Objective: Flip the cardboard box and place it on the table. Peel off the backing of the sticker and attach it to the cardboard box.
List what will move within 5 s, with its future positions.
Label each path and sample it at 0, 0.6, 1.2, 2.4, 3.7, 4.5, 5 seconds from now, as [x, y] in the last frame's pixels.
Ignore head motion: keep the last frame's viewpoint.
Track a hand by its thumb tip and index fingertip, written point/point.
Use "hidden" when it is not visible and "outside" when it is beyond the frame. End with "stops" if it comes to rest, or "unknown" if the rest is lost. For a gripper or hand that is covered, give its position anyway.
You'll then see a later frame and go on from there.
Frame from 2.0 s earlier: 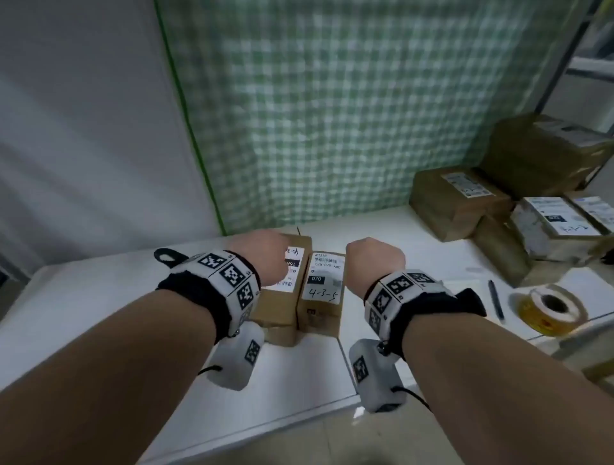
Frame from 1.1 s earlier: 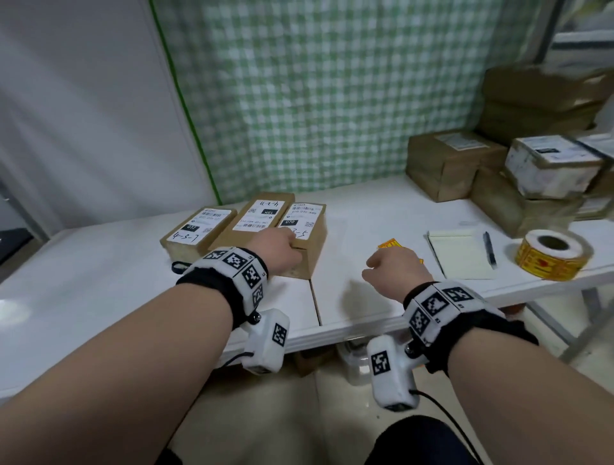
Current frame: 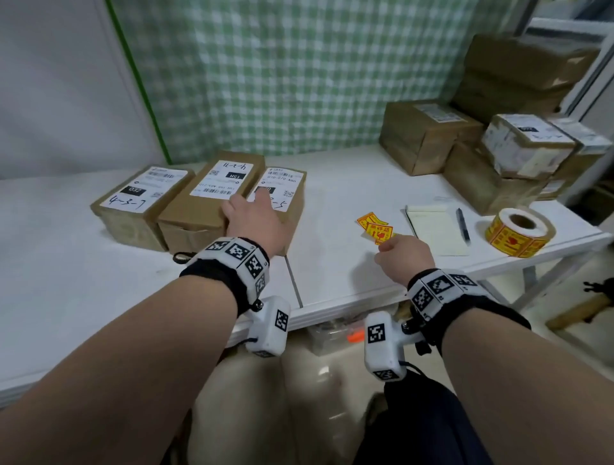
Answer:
small cardboard box labeled 4-3-5: [281, 203] [301, 207] [310, 222] [313, 216] [297, 249] [291, 261] [291, 261]
yellow and red fragile sticker: [380, 231] [380, 231] hidden [377, 227] [324, 198] [296, 202] [295, 205]
left hand: [288, 218]/[264, 204] [294, 229]/[271, 205] [292, 220]/[279, 213] [308, 238]/[281, 195] [308, 225]/[289, 181] [280, 209]/[288, 198] [286, 217]/[292, 207]
right hand: [385, 254]/[379, 252] [331, 232]/[333, 221] [334, 223]/[346, 206] [375, 234]/[392, 226] [329, 197]/[337, 197] [308, 216]/[305, 220] [306, 221]/[304, 226]

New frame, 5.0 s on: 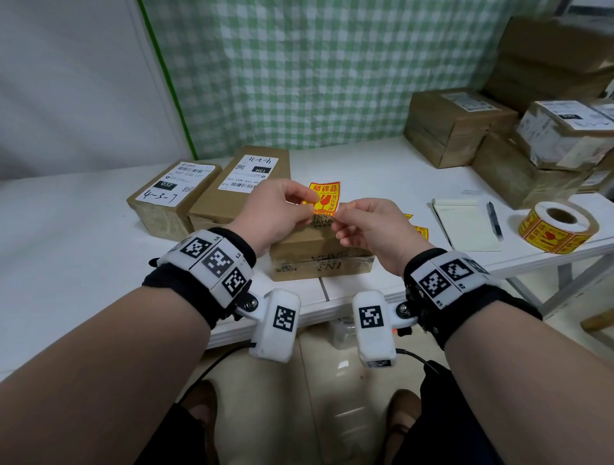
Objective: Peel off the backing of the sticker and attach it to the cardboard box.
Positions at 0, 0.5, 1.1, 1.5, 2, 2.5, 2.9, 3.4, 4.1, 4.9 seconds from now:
yellow and red fragile sticker: [324, 198] [336, 198] [332, 199] [338, 197] [334, 206] [333, 217] [332, 201] [329, 204] [339, 210] [331, 220]
left hand: [314, 210]/[320, 200] [330, 210]/[332, 209] [327, 209]/[330, 211] [326, 207]/[326, 214] [329, 209]/[331, 215] [330, 206]/[333, 212] [327, 197]/[333, 198] [334, 192]/[338, 206] [333, 203]/[333, 209] [338, 194]/[342, 208]
right hand: [335, 214]/[333, 219] [333, 208]/[330, 219] [333, 208]/[329, 216] [330, 212]/[330, 219] [333, 210]/[334, 220] [331, 197]/[343, 218] [338, 192]/[343, 205] [332, 198]/[337, 210] [347, 189]/[337, 208] [328, 190]/[340, 208]

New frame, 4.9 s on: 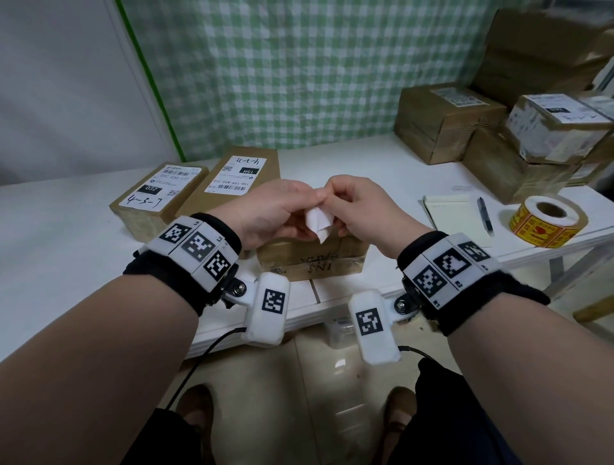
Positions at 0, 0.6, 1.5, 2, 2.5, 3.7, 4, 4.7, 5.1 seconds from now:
yellow and red fragile sticker: [319, 221] [323, 205] [317, 213] [319, 209] [317, 206] [319, 205] [316, 198] [316, 199] [306, 192]
white sticker backing paper: hidden hidden hidden hidden [336, 213] [344, 208] [342, 197] [344, 200] [379, 191]
left hand: [325, 195]/[330, 209] [315, 192]/[313, 198] [321, 194]/[330, 193] [314, 189]/[309, 203] [308, 189]/[310, 197] [313, 187]/[311, 195] [314, 178]/[318, 187] [319, 204]/[324, 194] [305, 197]/[315, 186]
right hand: [315, 191]/[326, 209] [332, 190]/[341, 207] [320, 199]/[328, 207] [325, 198]/[336, 206] [331, 196]/[334, 203] [341, 192]/[356, 196] [320, 195]/[339, 207] [338, 199]/[349, 200] [375, 190]/[377, 185]

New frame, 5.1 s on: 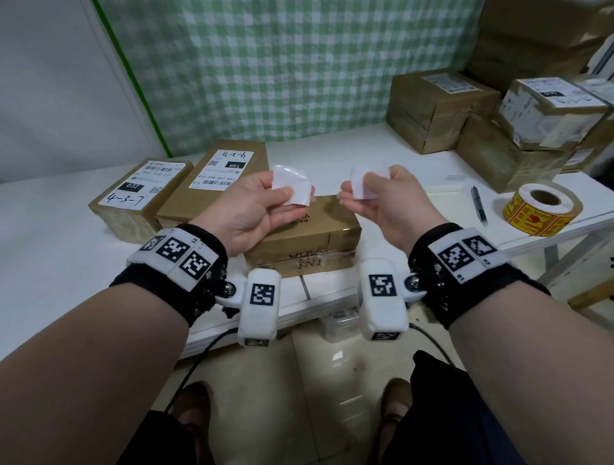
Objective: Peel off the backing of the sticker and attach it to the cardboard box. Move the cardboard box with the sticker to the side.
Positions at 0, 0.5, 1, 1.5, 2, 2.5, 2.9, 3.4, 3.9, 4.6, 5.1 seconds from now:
small cardboard box labeled 4-3-5: [305, 240] [305, 240] [305, 240] [305, 240] [305, 240] [305, 240] [305, 240] [296, 242] [296, 245] [295, 232] [302, 219]
yellow and red fragile sticker: [292, 186] [313, 189] [328, 205] [314, 191] [301, 201] [299, 211] [299, 214] [300, 215] [303, 229] [305, 230] [313, 239]
white sticker backing paper: [367, 182] [370, 214] [372, 250] hidden hidden hidden hidden hidden hidden hidden hidden
left hand: [291, 191]/[301, 179] [310, 202]/[314, 189] [316, 211]/[320, 211] [299, 183]/[294, 170] [289, 188]/[284, 191] [294, 217]/[294, 198] [295, 219]/[295, 200] [288, 222]/[281, 192] [298, 208]/[287, 204] [298, 243]/[284, 196] [280, 250]/[278, 177]
right hand: [363, 181]/[366, 176] [362, 214]/[366, 194] [323, 184]/[329, 187] [328, 186]/[331, 188] [315, 205]/[318, 209] [316, 209]/[326, 221] [312, 209]/[327, 206] [305, 212]/[332, 185] [304, 203]/[328, 199] [300, 241]/[327, 177] [322, 237]/[329, 156]

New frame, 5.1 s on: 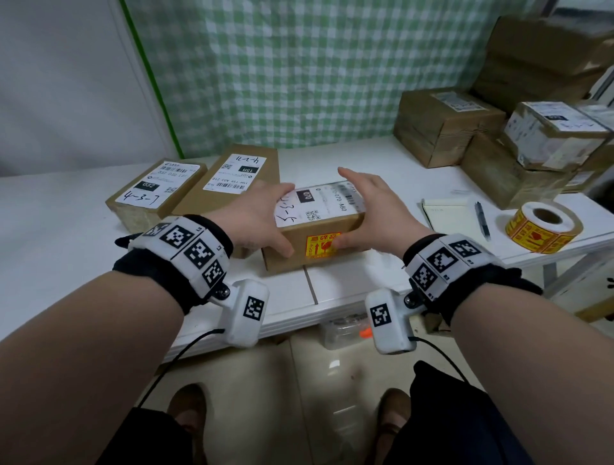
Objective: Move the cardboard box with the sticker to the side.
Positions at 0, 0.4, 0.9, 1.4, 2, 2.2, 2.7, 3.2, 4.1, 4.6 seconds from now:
small cardboard box labeled 4-3-5: [317, 225] [321, 178] [325, 162] [323, 171] [331, 171] stops
long cardboard box with white label: [230, 182] [230, 182] [238, 187] [232, 193] [247, 208] [254, 213] [280, 207] [275, 186] [278, 232] [274, 233]
yellow and red fragile sticker: [323, 245] [320, 200] [308, 165] [304, 175] hidden hidden hidden hidden [314, 179] [314, 179]
left hand: [292, 254]/[291, 184] [287, 198]/[270, 136] [265, 210]/[239, 176] [252, 221]/[227, 182] [242, 209]/[244, 211] [236, 221]/[236, 199] [240, 242]/[231, 175] [203, 168]/[199, 162] [266, 227]/[267, 200] [302, 248]/[303, 204]
right hand: [332, 244]/[342, 166] [336, 202]/[354, 153] [321, 172]/[349, 160] [316, 178]/[335, 172] [289, 207]/[303, 199] [285, 185]/[301, 184] [335, 172]/[343, 182] [367, 162]/[360, 181] [358, 199]/[350, 235] [403, 233]/[402, 226]

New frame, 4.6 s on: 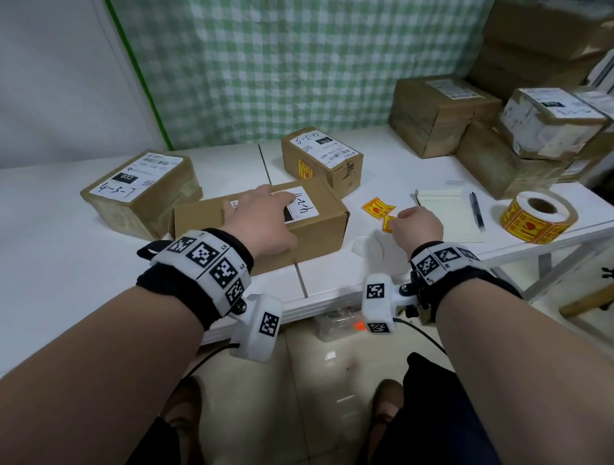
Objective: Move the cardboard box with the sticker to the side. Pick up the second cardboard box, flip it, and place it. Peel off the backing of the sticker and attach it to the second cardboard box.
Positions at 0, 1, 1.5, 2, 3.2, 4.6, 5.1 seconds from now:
yellow and red fragile sticker: [378, 208] [359, 178] [319, 214] [303, 241] [287, 257] [286, 276] [291, 276]
left hand: [291, 241]/[292, 195] [303, 202]/[317, 175] [322, 219]/[312, 185] [305, 247]/[288, 229] [287, 264]/[290, 254] [283, 269]/[287, 277] [288, 268]/[289, 281]
right hand: [395, 224]/[395, 218] [371, 199]/[368, 183] [330, 232]/[335, 219] [327, 256]/[327, 258] [308, 267]/[305, 274] [291, 271]/[289, 275] [289, 245]/[295, 272]

